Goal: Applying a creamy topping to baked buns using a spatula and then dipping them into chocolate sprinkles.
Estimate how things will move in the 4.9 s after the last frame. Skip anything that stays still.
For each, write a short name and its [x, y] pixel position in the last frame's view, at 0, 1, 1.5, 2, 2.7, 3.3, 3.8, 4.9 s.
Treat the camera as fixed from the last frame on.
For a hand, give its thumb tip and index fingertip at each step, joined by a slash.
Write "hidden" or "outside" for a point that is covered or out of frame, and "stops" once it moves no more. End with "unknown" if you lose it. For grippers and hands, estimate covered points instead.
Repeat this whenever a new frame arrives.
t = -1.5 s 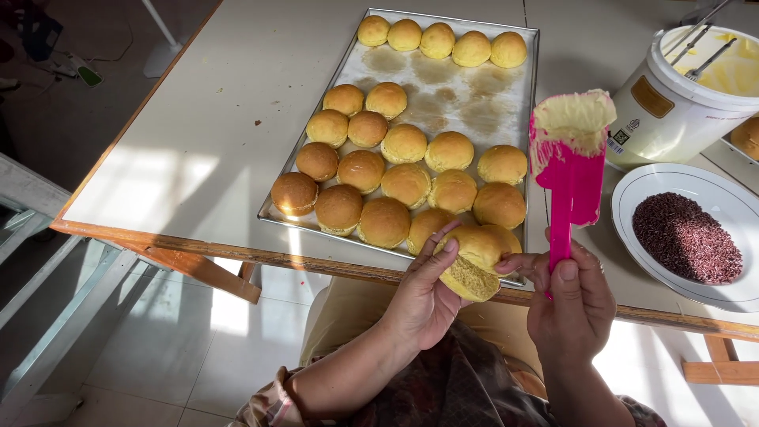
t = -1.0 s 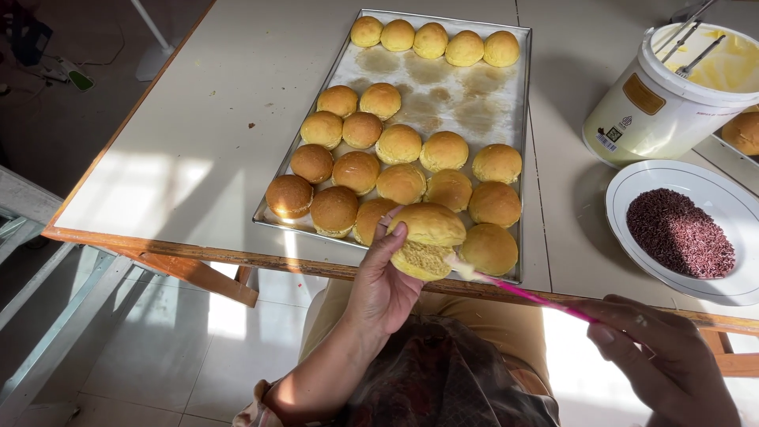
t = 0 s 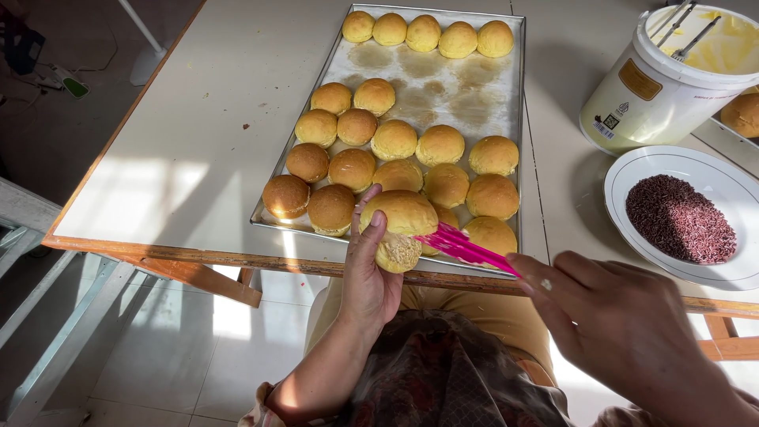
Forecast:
pink spatula: [463, 248] [440, 280] [428, 275] [453, 275] [466, 282] [613, 164] [584, 158] hidden
golden split bun: [398, 229] [377, 218] [382, 221] [384, 223] [371, 218] [435, 135] [431, 99] hidden
left hand: [378, 215]/[376, 187] [351, 211]/[346, 182] [344, 209]/[353, 183] [341, 210]/[358, 182] [320, 201]/[350, 183] [443, 97]/[445, 104] [434, 79]/[430, 81] [482, 48]/[473, 5]
right hand: [534, 285]/[510, 263] [514, 329]/[495, 299] [503, 322]/[482, 296] [535, 318]/[512, 298] [559, 332]/[535, 296] [632, 225]/[628, 208] [601, 212]/[600, 196] unknown

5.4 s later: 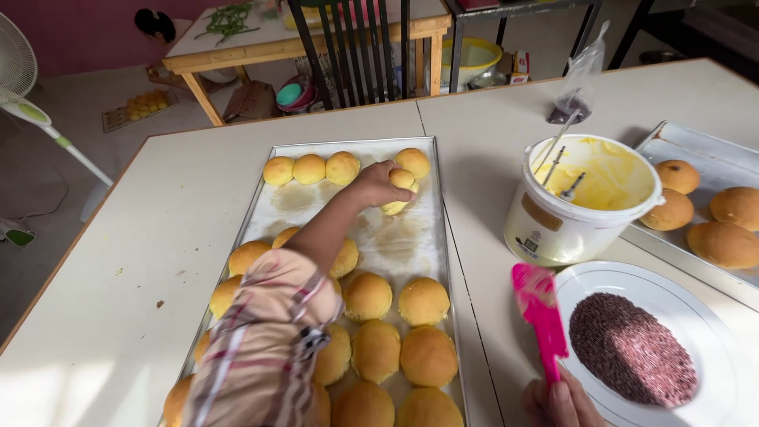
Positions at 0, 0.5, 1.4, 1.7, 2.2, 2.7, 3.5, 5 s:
pink spatula: [543, 320] [637, 345] outside outside outside outside outside [692, 235]
golden split bun: [397, 190] outside outside outside outside outside outside outside
left hand: [413, 197]/[399, 168] outside/[486, 387] outside outside outside outside/[322, 422] outside/[274, 425] outside/[300, 421]
right hand: [559, 390]/[542, 359] outside/[571, 406] outside outside outside outside outside outside

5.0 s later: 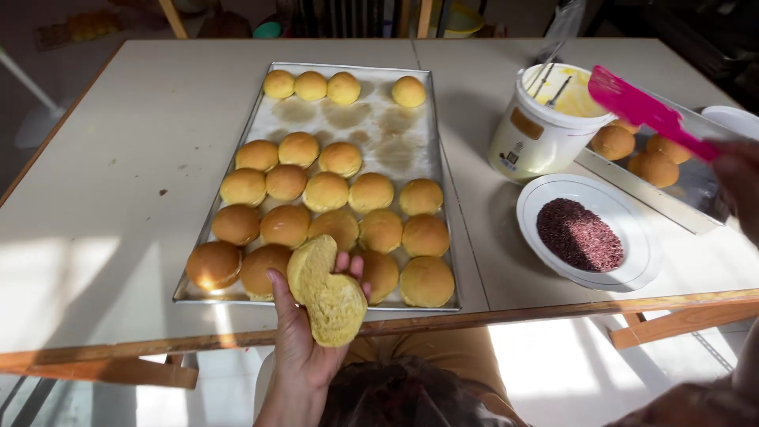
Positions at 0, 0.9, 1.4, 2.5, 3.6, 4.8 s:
pink spatula: [646, 110] [589, 80] [600, 89] [619, 82] [412, 276] [406, 270]
golden split bun: [326, 292] [385, 279] [388, 280] [368, 266] [336, 259] [338, 271]
left hand: [271, 272]/[334, 250] [335, 254]/[398, 244] [335, 254]/[400, 245] [315, 242]/[375, 225] [292, 260]/[322, 220] [305, 276]/[316, 234]
right hand: [724, 158]/[708, 144] [621, 101]/[614, 97] [636, 80]/[630, 93] [647, 113]/[652, 104] [490, 329]/[480, 306] [484, 309]/[472, 291]

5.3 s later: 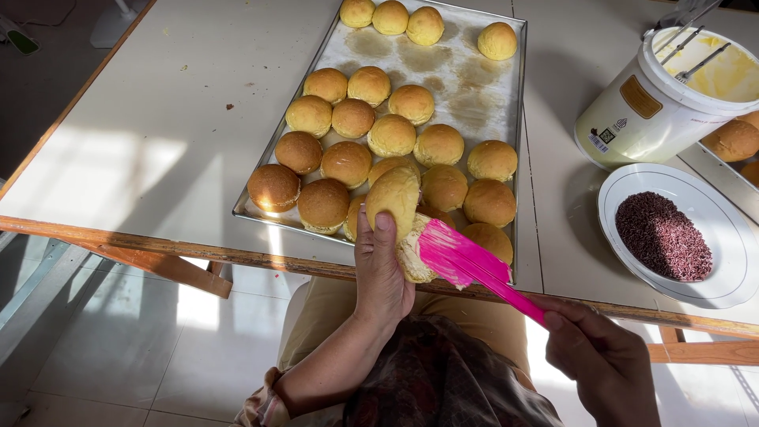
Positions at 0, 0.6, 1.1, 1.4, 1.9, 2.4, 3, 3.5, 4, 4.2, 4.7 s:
pink spatula: [472, 261] [453, 287] [489, 258] [469, 245] [476, 244] [554, 188] [571, 178] outside [739, 75] [708, 86] [719, 94]
golden split bun: [401, 223] [388, 217] [391, 221] [404, 226] [410, 228] [420, 245] [478, 276] [475, 168] [473, 108] [468, 116] [463, 117]
left hand: [380, 217]/[382, 190] [355, 208]/[369, 178] [358, 218]/[371, 178] [379, 225]/[382, 188] [389, 225]/[385, 192] [374, 211]/[409, 202] [464, 240]/[486, 235] [514, 137]/[495, 128] [516, 89]/[496, 81] [505, 93]/[489, 97] [518, 40]/[503, 12]
right hand: [552, 321]/[533, 297] [526, 353]/[517, 336] [588, 329]/[568, 299] [537, 284]/[518, 263] [551, 287]/[533, 271] [572, 305]/[567, 258] [555, 299]/[551, 264] [748, 267]/outside outside [744, 71]/[734, 84] [753, 77]/[749, 86]

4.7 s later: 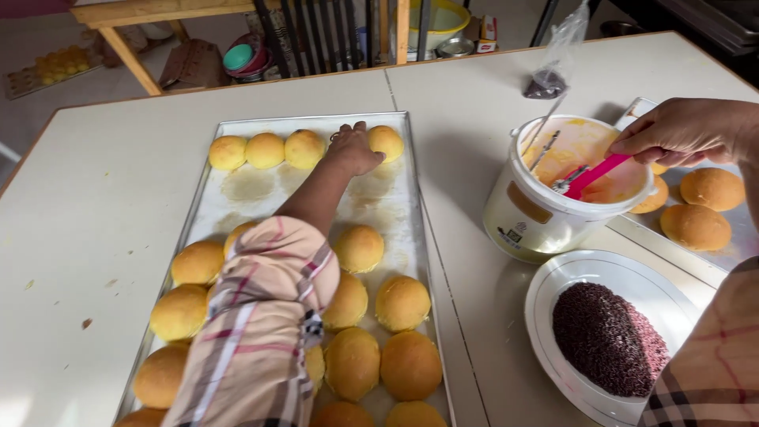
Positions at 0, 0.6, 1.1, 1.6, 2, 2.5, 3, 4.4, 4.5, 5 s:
pink spatula: [593, 174] [613, 169] [669, 170] outside outside outside outside outside outside outside
golden split bun: [384, 144] [389, 152] [380, 143] [468, 302] outside outside outside outside outside outside
left hand: [384, 156]/[362, 130] [407, 154]/[382, 133] [389, 128]/[357, 123] [491, 315]/[467, 284] outside outside outside outside outside outside
right hand: [616, 155]/[617, 163] [683, 167]/[670, 172] [741, 210]/[710, 197] [702, 337]/[687, 313] outside outside outside outside outside outside

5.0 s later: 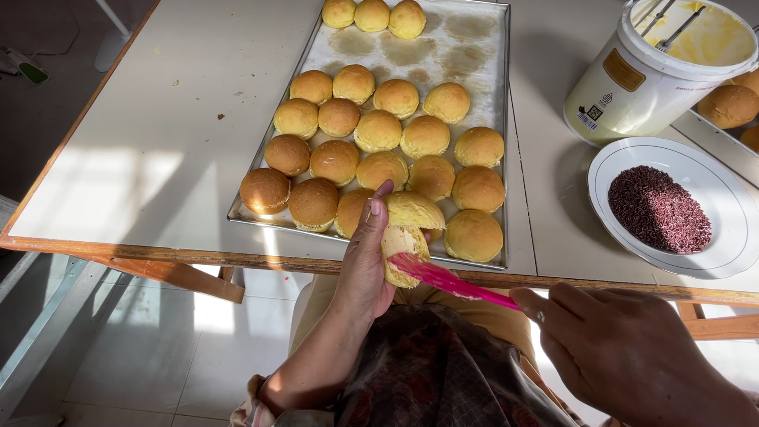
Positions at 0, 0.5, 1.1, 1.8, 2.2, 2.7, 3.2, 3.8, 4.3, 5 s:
pink spatula: [441, 280] [446, 248] [430, 281] [414, 278] [436, 267] [438, 255] [438, 285] [444, 272] [663, 151] [717, 119]
golden split bun: [409, 237] [405, 236] [375, 224] [352, 221] [365, 226] [387, 233] [376, 228] [368, 224] [459, 252] [483, 171]
left hand: [373, 205]/[392, 181] [379, 211]/[382, 179] [336, 205]/[344, 174] [314, 220]/[307, 178] [322, 214]/[330, 173] [353, 214]/[359, 171] [331, 205]/[346, 174] [327, 207]/[332, 172] [428, 206]/[454, 210] [471, 136]/[479, 140]
right hand: [542, 319]/[516, 295] [533, 286]/[506, 259] [515, 333]/[502, 305] [498, 337]/[479, 304] [537, 309]/[507, 282] [511, 288]/[488, 264] [531, 317]/[515, 295] [545, 301]/[516, 289] [578, 236]/[581, 208] [617, 191]/[635, 165]

